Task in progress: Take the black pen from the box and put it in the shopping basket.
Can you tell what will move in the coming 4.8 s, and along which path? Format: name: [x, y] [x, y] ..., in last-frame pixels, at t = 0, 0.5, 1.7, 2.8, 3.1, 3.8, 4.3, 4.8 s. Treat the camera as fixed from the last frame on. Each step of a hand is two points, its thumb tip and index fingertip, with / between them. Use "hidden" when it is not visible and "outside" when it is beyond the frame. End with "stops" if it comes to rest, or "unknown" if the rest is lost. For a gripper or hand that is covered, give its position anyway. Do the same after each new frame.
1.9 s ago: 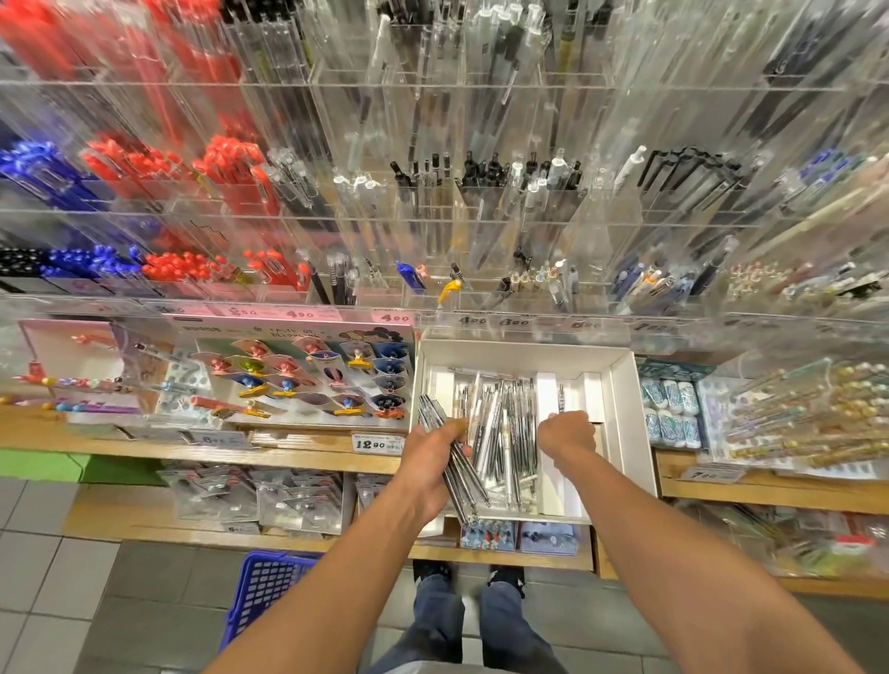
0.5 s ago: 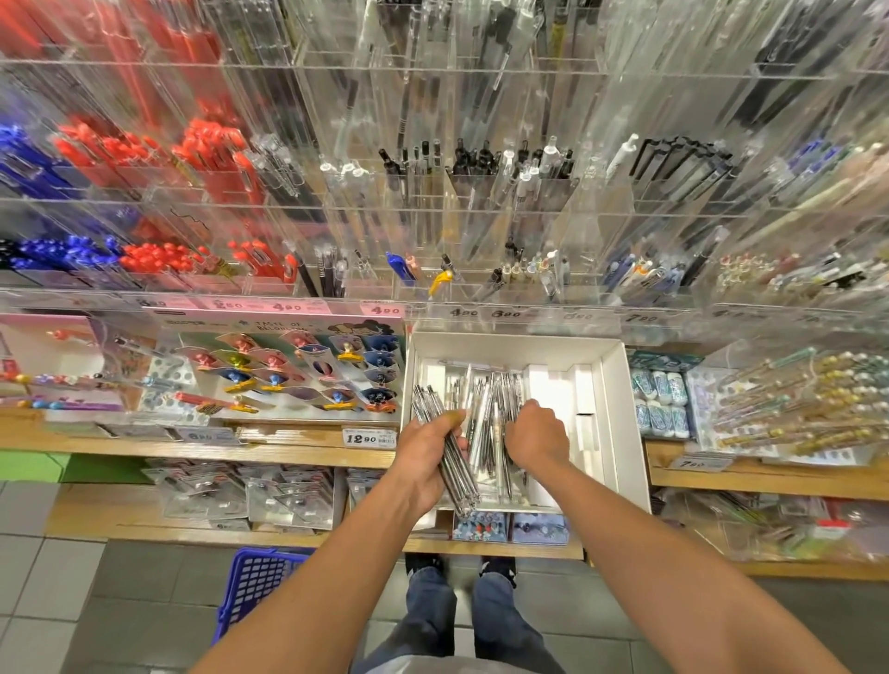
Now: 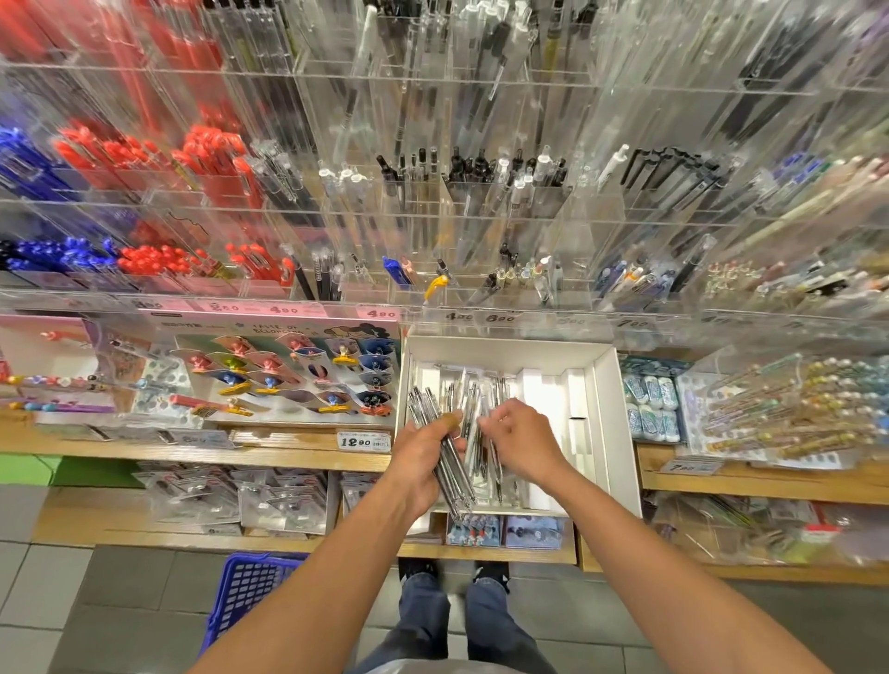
left hand: [465, 414]/[455, 423] [465, 418]/[449, 420] [489, 409]/[450, 416] [457, 435]/[448, 432] [459, 431]/[449, 430] [465, 430]/[432, 422] [464, 433]/[440, 425] [459, 434]/[426, 424]
right hand: [480, 416]/[490, 426] [493, 410]/[487, 412] [456, 446]/[470, 441] [496, 422]/[505, 435] [489, 415]/[495, 415] [521, 458]/[515, 460] [514, 456]/[503, 448] [514, 406]/[518, 398]

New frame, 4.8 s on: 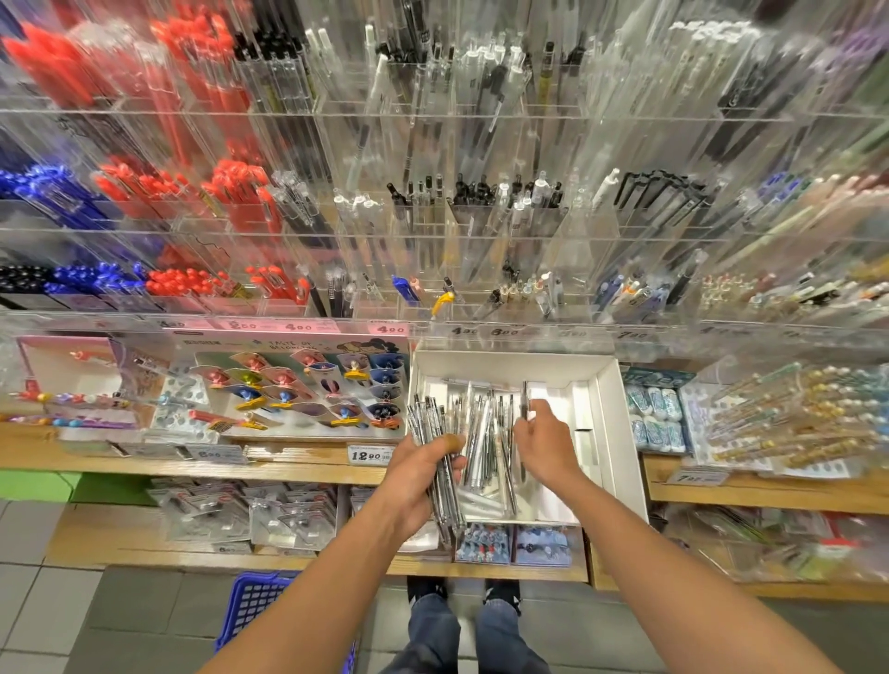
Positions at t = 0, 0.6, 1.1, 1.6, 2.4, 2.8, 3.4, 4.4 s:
bunch of black pens: [438, 467] [418, 476] [334, 606] outside outside [305, 637] [305, 612] outside
black pen: [524, 431] [522, 431] [423, 513] outside [290, 641] [313, 602] hidden hidden
left hand: [466, 444]/[434, 436] [448, 451]/[436, 439] [353, 562]/[343, 556] outside outside [306, 623]/[298, 631] [309, 620]/[296, 627] outside
right hand: [520, 418]/[524, 410] [512, 405]/[512, 426] [399, 491]/[388, 491] outside [280, 642]/[273, 638] [306, 605]/[301, 596] [319, 594]/[305, 580] [240, 607]/[237, 630]

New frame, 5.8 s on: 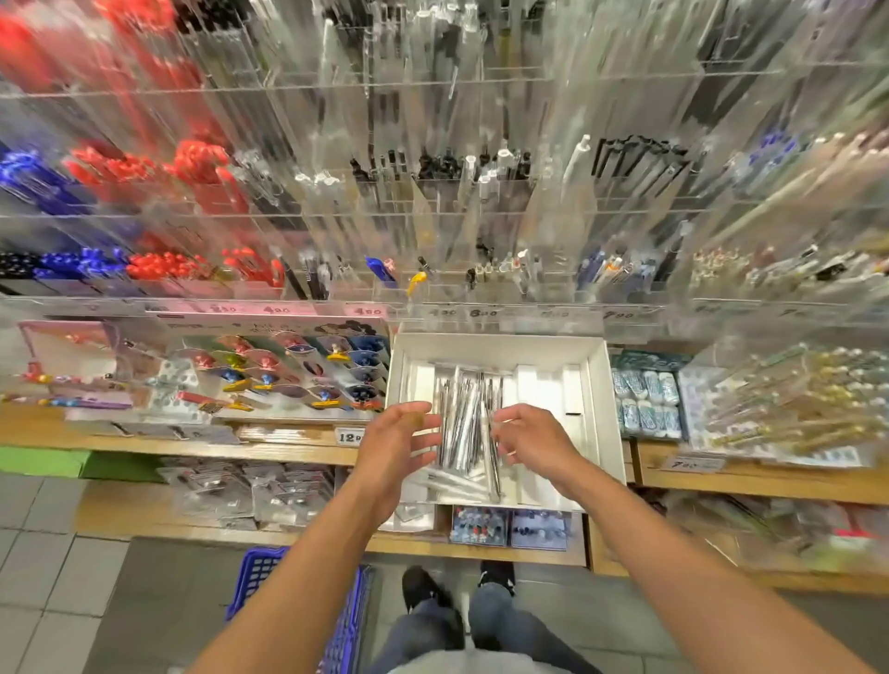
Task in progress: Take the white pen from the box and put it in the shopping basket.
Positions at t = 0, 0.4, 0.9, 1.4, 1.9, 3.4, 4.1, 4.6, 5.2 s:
bunch of white pens: [458, 484] [449, 483] [452, 423] [395, 430] [395, 453] [399, 454] [387, 435] stops
left hand: [417, 416]/[431, 408] [405, 408]/[419, 400] [417, 400]/[429, 398] [384, 402]/[403, 402] [403, 405]/[413, 409] [407, 412]/[416, 422] [413, 407]/[411, 410] stops
right hand: [496, 427]/[491, 423] [477, 479]/[474, 484] [449, 430]/[455, 436] [466, 487]/[458, 492] [441, 432]/[446, 426] [482, 444]/[489, 463] [454, 422]/[464, 449] [458, 430]/[460, 445] [420, 423]/[427, 423]

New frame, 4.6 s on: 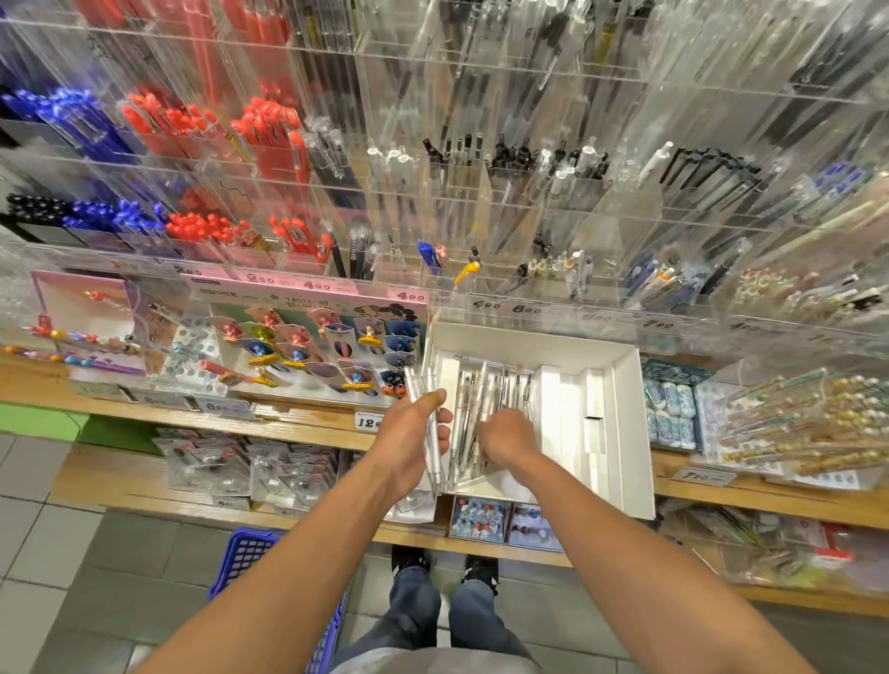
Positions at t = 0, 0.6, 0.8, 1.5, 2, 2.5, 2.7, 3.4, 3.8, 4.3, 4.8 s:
bunch of white pens: [425, 428] [427, 428] [420, 429] [417, 433] [435, 439] [417, 424] [412, 428] [429, 425] [426, 430] [404, 431] [399, 439]
left hand: [444, 396]/[447, 400] [451, 398]/[450, 404] [443, 393]/[440, 396] [445, 398]/[438, 403] [480, 414]/[471, 408] [447, 396]/[446, 402] [441, 399]/[440, 401] [459, 387]/[463, 395] [451, 393]/[449, 394] [425, 402]/[427, 397] [424, 396]/[429, 402]
right hand: [481, 425]/[484, 440] [455, 413]/[461, 414] [474, 401]/[480, 398] [486, 387]/[486, 394] [461, 393]/[456, 389] [490, 384]/[482, 386] [483, 381]/[484, 393] [466, 384]/[460, 382] [458, 388]/[454, 383] [463, 416]/[464, 431] [437, 409]/[444, 409]

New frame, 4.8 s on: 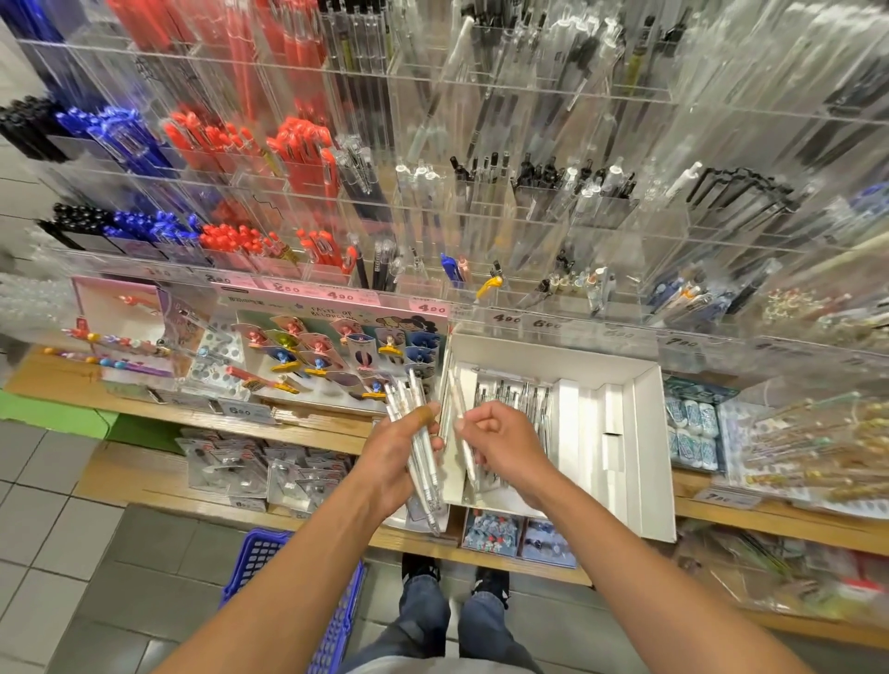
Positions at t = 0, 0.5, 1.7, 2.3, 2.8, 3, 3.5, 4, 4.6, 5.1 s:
bunch of white pens: [417, 450] [418, 445] [446, 450] [427, 449] [437, 451] [453, 449] [446, 453] [443, 456] [451, 454] [425, 446]
left hand: [443, 408]/[447, 414] [445, 411]/[446, 413] [469, 397]/[464, 408] [451, 424]/[451, 418] [464, 421]/[464, 419] [485, 409]/[484, 427] [478, 427]/[471, 418] [469, 425]/[464, 419] [485, 413]/[477, 424] [453, 425]/[446, 408]
right hand: [455, 421]/[462, 421] [432, 419]/[439, 427] [441, 447]/[457, 440] [503, 385]/[504, 381] [507, 394]/[498, 400] [465, 437]/[476, 441] [505, 427]/[512, 441] [501, 439]/[511, 442] [448, 462]/[460, 454] [488, 455]/[483, 467]

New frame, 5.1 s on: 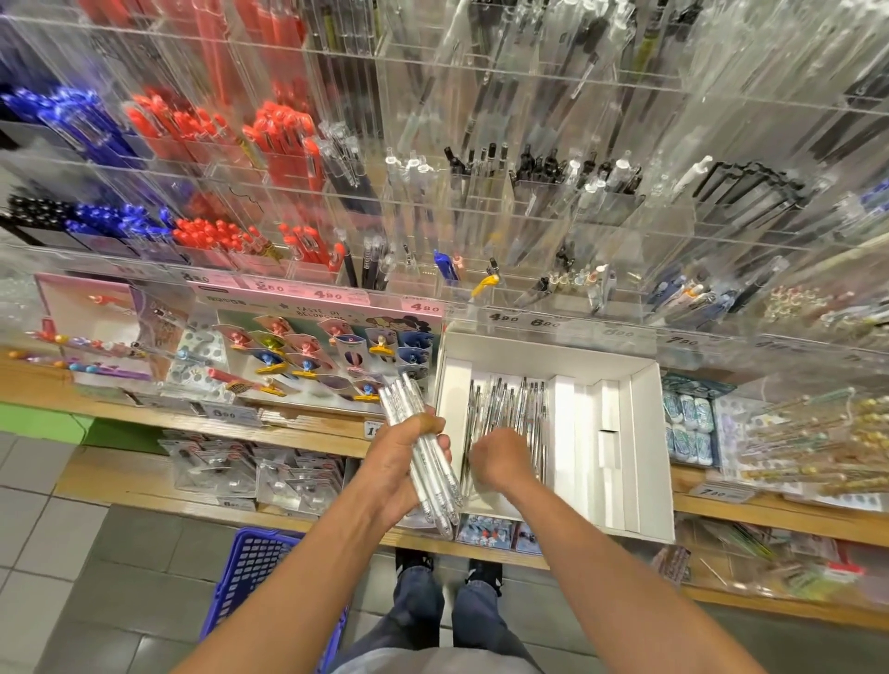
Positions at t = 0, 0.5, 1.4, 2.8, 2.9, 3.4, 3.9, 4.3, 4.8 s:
bunch of white pens: [421, 453] [419, 457] [438, 463] [431, 475] [429, 475] [402, 466] [402, 481] [413, 489] [330, 626]
pair of white pens: hidden hidden hidden hidden hidden [497, 417] [515, 416] [551, 436] [446, 487]
left hand: [450, 431]/[441, 412] [448, 438]/[440, 424] [472, 441]/[467, 438] [452, 446]/[462, 440] [452, 447]/[463, 442] [423, 444]/[430, 430] [424, 456]/[431, 449] [434, 469]/[442, 460] [342, 585]/[354, 563]
right hand: [483, 455]/[479, 468] [484, 466]/[481, 461] [489, 439]/[492, 450] [530, 406]/[522, 424] [506, 415]/[507, 433] [493, 429]/[485, 431] [510, 425]/[523, 400] [537, 412]/[533, 403] [410, 450]/[390, 416]

